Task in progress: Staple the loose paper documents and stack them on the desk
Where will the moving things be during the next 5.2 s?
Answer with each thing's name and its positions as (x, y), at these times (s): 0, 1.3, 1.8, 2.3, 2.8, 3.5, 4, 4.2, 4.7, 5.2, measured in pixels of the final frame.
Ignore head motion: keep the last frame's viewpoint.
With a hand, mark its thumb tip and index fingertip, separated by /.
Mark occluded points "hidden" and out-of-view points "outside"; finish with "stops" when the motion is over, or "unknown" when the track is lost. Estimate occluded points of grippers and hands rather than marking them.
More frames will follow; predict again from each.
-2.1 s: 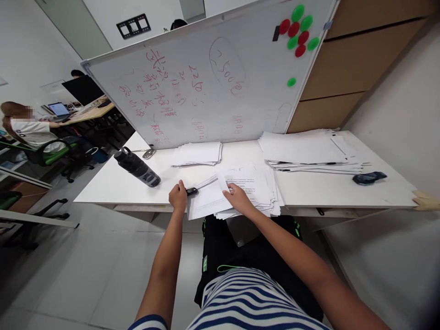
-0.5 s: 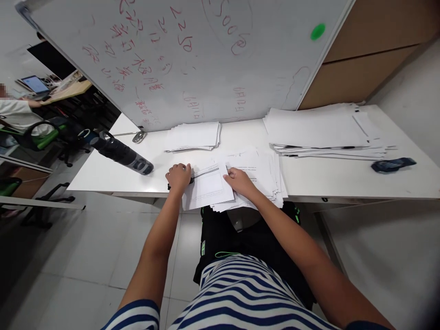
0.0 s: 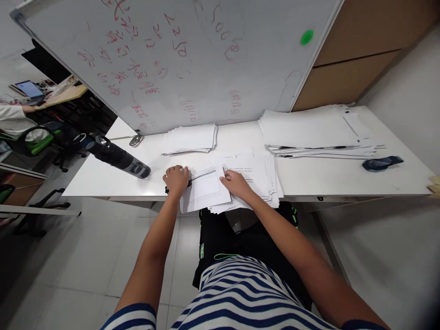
paper set with thin printed stripe: (205, 188) (233, 178) (234, 176) (234, 176) (234, 176) (234, 176) (234, 176) hidden hidden hidden
printed form set with dark band: (190, 139) (190, 139) (190, 139) (190, 139) (189, 137) (194, 135) (252, 134) (258, 154) (242, 170) (235, 174)
left hand: (186, 167)/(183, 168) (173, 177)/(177, 181) (173, 162)/(174, 166) (208, 147)/(207, 138) (207, 146)/(207, 141) (202, 133)/(201, 135) (211, 127)/(206, 125) (194, 143)/(194, 144) (196, 170)/(202, 164) (203, 169)/(206, 160)
right hand: (221, 177)/(222, 180) (254, 170)/(254, 173) (284, 161)/(286, 163) (283, 160)/(285, 161) (284, 159)/(285, 162) (284, 160)/(285, 162) (288, 178)/(291, 159) (284, 186)/(270, 167) (271, 177)/(262, 169) (261, 176)/(254, 168)

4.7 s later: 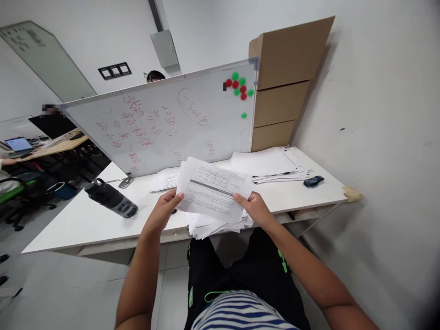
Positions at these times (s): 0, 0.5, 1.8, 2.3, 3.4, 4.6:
printed form set with dark band: (214, 191) (211, 196) (226, 205) (225, 207) (189, 217) (190, 217)
left hand: (182, 194)/(187, 191) (187, 194)/(190, 189) (170, 212)/(164, 206) (167, 213)/(165, 207) (170, 218)/(169, 210) (158, 199)/(165, 197)
right hand: (233, 193)/(230, 191) (229, 195)/(226, 192) (239, 204)/(238, 202) (239, 206)/(238, 203) (195, 212)/(196, 207) (202, 203)/(206, 206)

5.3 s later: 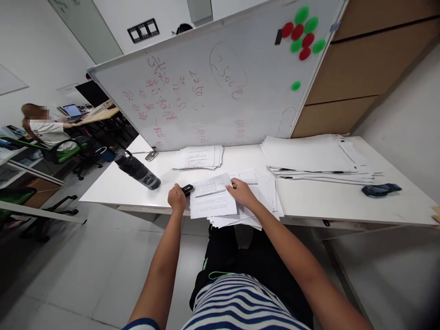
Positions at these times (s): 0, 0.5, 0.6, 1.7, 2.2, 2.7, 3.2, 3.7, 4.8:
printed form set with dark band: (212, 196) (240, 184) (241, 186) (238, 201) stops
paper set with mostly blank cover: (199, 157) (199, 157) (199, 157) (199, 157) (199, 157) (199, 157) (198, 155) (202, 154) (242, 178)
left hand: (175, 185)/(182, 189) (177, 188)/(184, 193) (177, 188)/(183, 193) (181, 185)/(184, 190) (200, 170)/(198, 170) (212, 162)/(207, 158) (206, 159)/(204, 158) (204, 154)/(200, 161) (224, 161)/(220, 162)
right hand: (227, 186)/(231, 190) (256, 171)/(255, 175) (258, 173)/(257, 177) (277, 179)/(284, 178) (282, 181)/(286, 174) (282, 181)/(287, 173) (282, 181)/(287, 173) (282, 181)/(287, 173) (269, 178)/(266, 184)

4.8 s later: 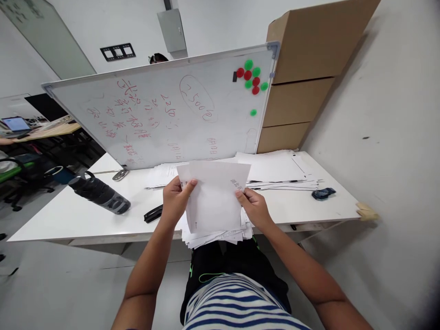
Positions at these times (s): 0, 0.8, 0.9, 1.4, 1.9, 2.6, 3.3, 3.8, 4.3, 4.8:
black stapler: (155, 214) (155, 214) (155, 214) (155, 214) (155, 214) (161, 210) (162, 214) (165, 215) (169, 218) (169, 219)
paper set with mostly blank cover: (214, 195) (211, 181) (213, 187) (212, 196) (209, 200) (221, 202) (193, 207) (197, 207) (191, 217) (193, 216)
left hand: (194, 181)/(192, 181) (187, 191)/(188, 191) (182, 191)/(187, 189) (193, 202)/(193, 198) (189, 202)/(188, 199) (165, 211)/(161, 207) (166, 215)/(162, 210) (169, 215)/(165, 210) (175, 219)/(172, 212) (180, 195)/(176, 196)
right hand: (236, 194)/(236, 199) (234, 193)/(232, 197) (236, 192)/(238, 198) (232, 199)/(233, 203) (233, 204)/(238, 211) (240, 204)/(238, 202) (209, 207)/(211, 209) (215, 205)/(214, 207) (201, 210)/(200, 205) (203, 206)/(204, 200)

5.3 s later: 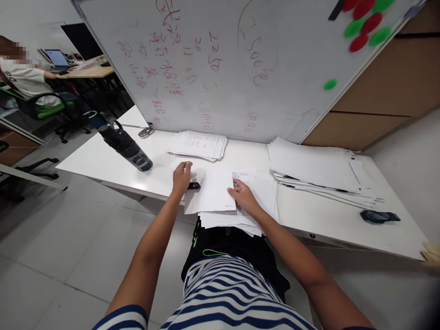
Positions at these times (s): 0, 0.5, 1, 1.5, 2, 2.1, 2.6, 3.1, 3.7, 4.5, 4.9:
paper set with mostly blank cover: (212, 192) (212, 192) (230, 191) (235, 189) (233, 208) stops
creased printed paper set: (199, 145) (199, 145) (199, 145) (199, 145) (199, 145) (199, 145) (199, 145) (198, 142) (204, 141) (273, 203) (258, 190)
left hand: (189, 163)/(192, 165) (183, 173)/(185, 183) (182, 172)/(184, 181) (182, 173)/(183, 182) (182, 170)/(182, 178) (183, 167)/(182, 176) (211, 155)/(209, 148) (210, 152)/(209, 151) (206, 144)/(206, 145) (275, 232)/(278, 225) (229, 182)/(226, 169)
right hand: (228, 188)/(227, 179) (230, 189)/(228, 188) (254, 187)/(251, 186) (260, 188)/(258, 187) (284, 188)/(287, 183) (282, 189)/(284, 183) (283, 187)/(286, 181) (283, 187)/(286, 181) (284, 187)/(286, 180) (283, 205)/(275, 197) (299, 207)/(283, 199)

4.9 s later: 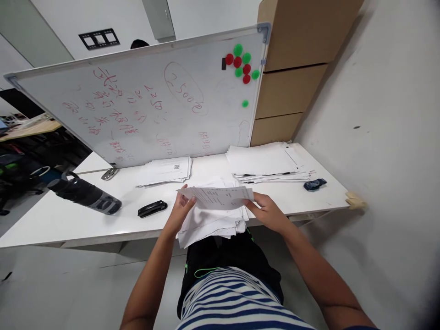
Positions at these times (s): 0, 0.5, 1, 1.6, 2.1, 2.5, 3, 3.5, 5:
creased printed paper set: (217, 196) (210, 196) (203, 196) (202, 195) (183, 199) (172, 208) (172, 212) (173, 212) (211, 188)
left hand: (194, 197)/(191, 187) (186, 206)/(188, 207) (183, 209)/(184, 204) (157, 211)/(148, 202) (152, 211)/(147, 206) (155, 211)/(151, 206) (142, 205)/(149, 204) (163, 192)/(159, 192) (142, 205)/(149, 207)
right hand: (244, 199)/(235, 197) (234, 192)/(231, 190) (221, 201)/(221, 195) (219, 197)/(220, 190) (199, 200)/(199, 196) (188, 205)/(190, 198) (191, 199)/(193, 204) (191, 206)/(202, 210) (224, 186)/(222, 182)

